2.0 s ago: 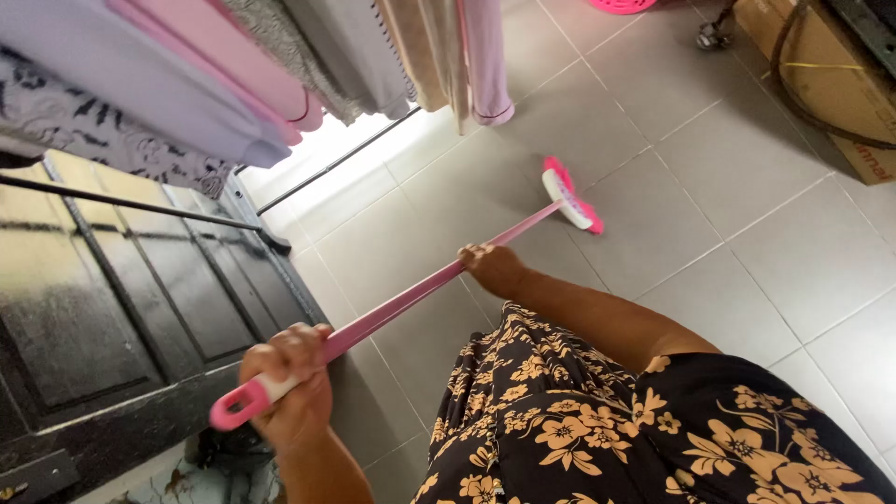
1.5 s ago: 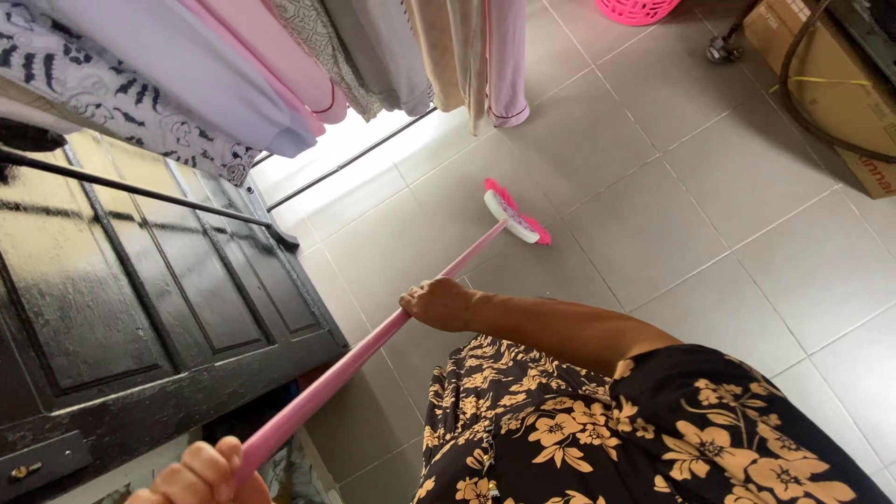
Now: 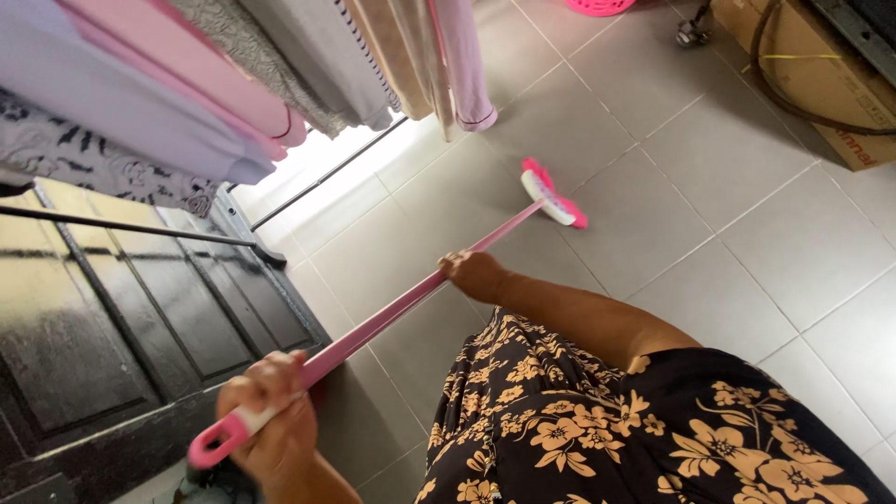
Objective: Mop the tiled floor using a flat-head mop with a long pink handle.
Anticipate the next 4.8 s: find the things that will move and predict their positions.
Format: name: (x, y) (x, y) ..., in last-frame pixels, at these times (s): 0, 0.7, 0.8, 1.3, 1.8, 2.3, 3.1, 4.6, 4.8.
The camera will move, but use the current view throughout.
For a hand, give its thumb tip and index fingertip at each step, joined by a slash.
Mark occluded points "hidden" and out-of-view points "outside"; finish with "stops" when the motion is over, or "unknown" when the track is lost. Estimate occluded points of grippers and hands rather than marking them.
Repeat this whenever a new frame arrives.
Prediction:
pink long-handled flat mop: (433, 281) (429, 287) (458, 270) (525, 235) (504, 193) (449, 216) (340, 354) (515, 249) (453, 262)
left hand: (299, 403)/(267, 410) (281, 434)/(248, 438) (331, 377)/(303, 379) (419, 305)/(396, 297) (429, 290)/(404, 285) (377, 340)/(345, 341) outside (407, 322)/(387, 319) (326, 360)/(298, 364)
right hand: (450, 271)/(444, 259) (447, 274)/(446, 264) (478, 261)/(472, 247) (544, 237)/(542, 224) (522, 188)/(517, 180) (471, 203)/(463, 191) (365, 325)/(362, 316) (530, 244)/(524, 231) (469, 254)/(464, 240)

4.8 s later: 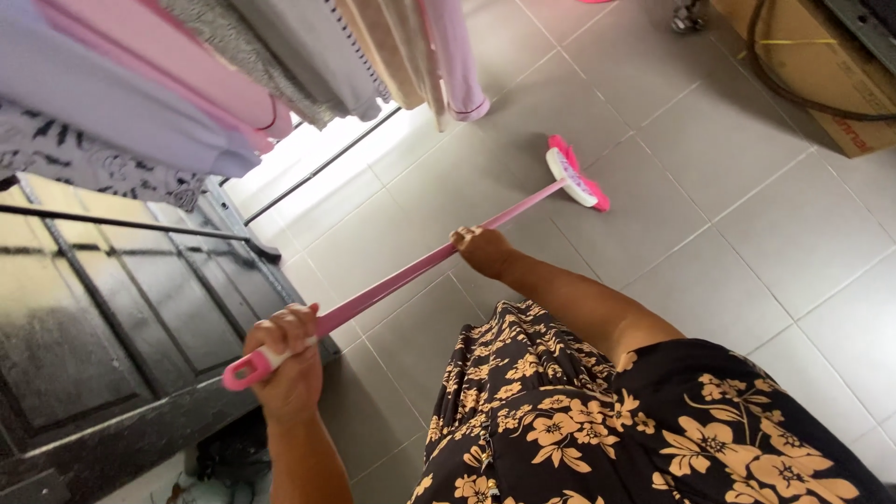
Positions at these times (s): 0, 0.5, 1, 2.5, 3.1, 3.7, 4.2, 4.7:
pink long-handled flat mop: (445, 252) (358, 301) (467, 233) (422, 213) (329, 317) (411, 276) (522, 209) (486, 239)
left hand: (316, 352)/(286, 355) (208, 462)/(172, 484) (347, 340)/(324, 339) (340, 338)/(313, 344) (205, 501)/outside (285, 450)/(247, 467) (442, 301)/(419, 296) (404, 348)/(381, 349)
right hand: (463, 245)/(457, 231) (381, 284)/(380, 275) (487, 226)/(481, 212) (446, 198)/(437, 188) (360, 291)/(355, 282) (437, 260)/(429, 248) (541, 204)/(537, 195) (507, 228)/(502, 218)

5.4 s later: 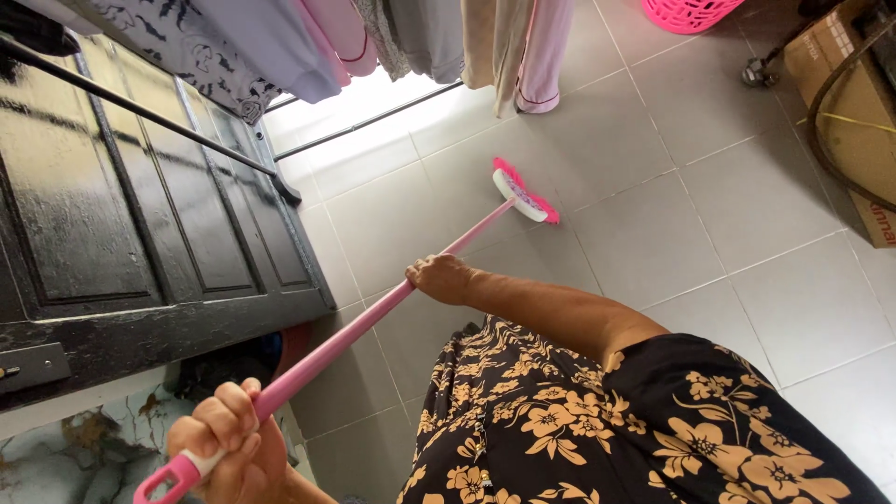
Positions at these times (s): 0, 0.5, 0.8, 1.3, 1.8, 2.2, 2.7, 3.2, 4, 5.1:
pink long-handled flat mop: (402, 290) (507, 229) (554, 209) (561, 172) (480, 211) (388, 244) (468, 215) (478, 215) (398, 212) (381, 254)
left hand: (256, 439)/(220, 457) (394, 311)/(367, 307) (467, 273)/(448, 266) (493, 253)/(470, 241) (387, 317)/(357, 315) (251, 365)/(211, 373) (342, 288)/(310, 288) (365, 272)/(339, 270) (233, 319)/(177, 334) (204, 373)/(163, 393)
right hand: (417, 281)/(420, 269) (519, 228)/(518, 217) (567, 211)/(566, 205) (568, 173)/(566, 166) (490, 208)/(486, 199) (408, 232)/(407, 227) (487, 214)/(488, 205) (491, 217)/(495, 205) (422, 206)/(425, 201) (401, 246)/(406, 237)

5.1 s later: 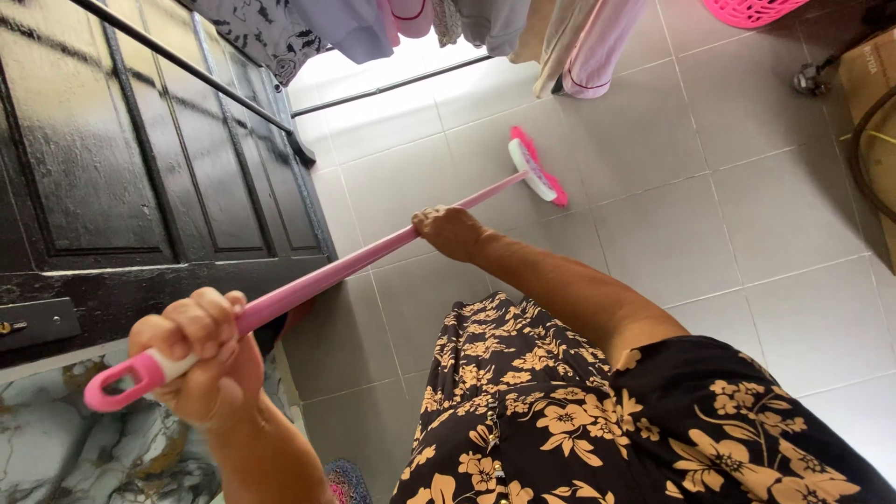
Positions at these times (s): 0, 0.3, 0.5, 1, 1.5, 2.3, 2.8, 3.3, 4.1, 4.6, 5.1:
pink long-handled flat mop: (406, 235) (393, 244) (444, 220) (592, 154) (617, 153) (442, 218) (476, 214) (635, 192) (524, 211) (431, 229) (550, 176)
left hand: (229, 340)/(189, 356) (210, 386)/(158, 405) (277, 341)/(239, 358) (504, 229)/(486, 219) (551, 220)/(535, 210) (318, 320)/(278, 328) (315, 331)/(271, 343) (548, 227)/(533, 210) (414, 265)/(386, 259) (259, 331)/(207, 335) (442, 257)/(419, 248)
right hand: (421, 228)/(427, 220) (409, 234)/(411, 228) (458, 213)/(461, 207) (599, 155)/(597, 151) (627, 158)/(621, 152) (454, 211)/(455, 207) (489, 210)/(487, 203) (639, 203)/(634, 195) (520, 215)/(525, 202) (437, 225)/(439, 219) (561, 177)/(553, 165)

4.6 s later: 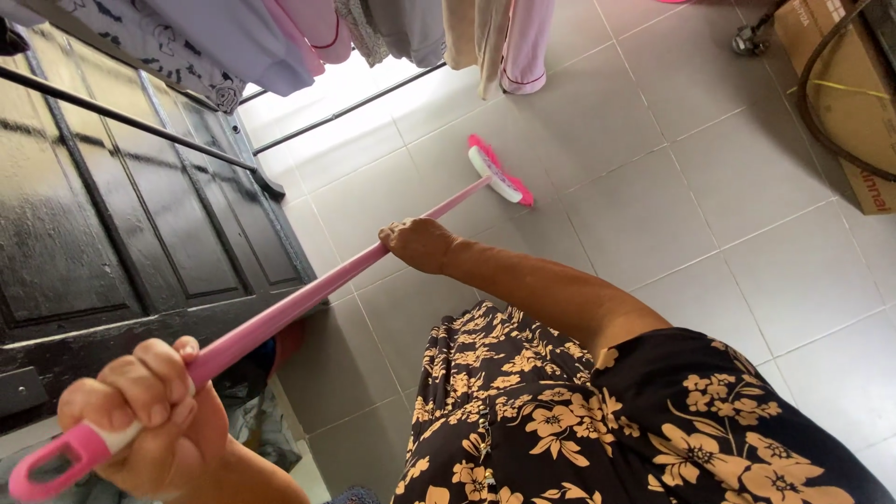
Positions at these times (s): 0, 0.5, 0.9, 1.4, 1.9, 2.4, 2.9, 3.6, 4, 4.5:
pink long-handled flat mop: (375, 252) (493, 178) (550, 138) (524, 163) (413, 236) (412, 243) (530, 143) (516, 163) (428, 230) (397, 268)
left hand: (184, 399)/(122, 416) (381, 284)/(353, 280) (477, 227)/(457, 225) (448, 263)/(429, 263) (298, 385)/(252, 398) (269, 406)/(232, 431) (447, 244)/(423, 240) (442, 266)/(415, 265) (327, 369)/(285, 384) (259, 450)/(212, 481)
right hand: (392, 241)/(394, 235) (513, 173)/(504, 162) (567, 137)/(559, 131) (539, 158)/(533, 150) (429, 223)/(429, 217) (433, 228)/(430, 220) (549, 138)/(544, 133) (530, 158)/(525, 152) (445, 219)/(445, 210) (418, 251)/(414, 245)

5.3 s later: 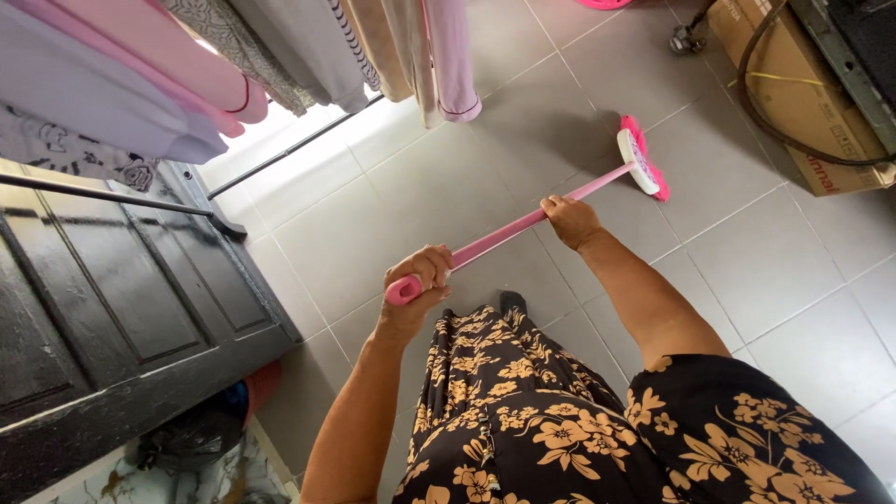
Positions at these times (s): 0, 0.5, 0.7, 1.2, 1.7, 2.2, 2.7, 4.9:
pink long-handled flat mop: (535, 217) (487, 247) (425, 281) (301, 325) (350, 208) (336, 238) (313, 275) (363, 219)
left hand: (449, 294)/(424, 287) (393, 350)/(362, 350) (298, 425)/(256, 436) outside (344, 242)/(309, 212) (355, 247)/(353, 234) (331, 282)/(334, 263) (360, 226)/(363, 217)
right hand: (556, 216)/(549, 209) (511, 237)/(505, 226) (445, 266)/(448, 255) (343, 284)/(350, 278) (345, 195)/(343, 184) (296, 162)/(259, 119) (343, 69)/(334, 44) (517, 42)/(511, 42)

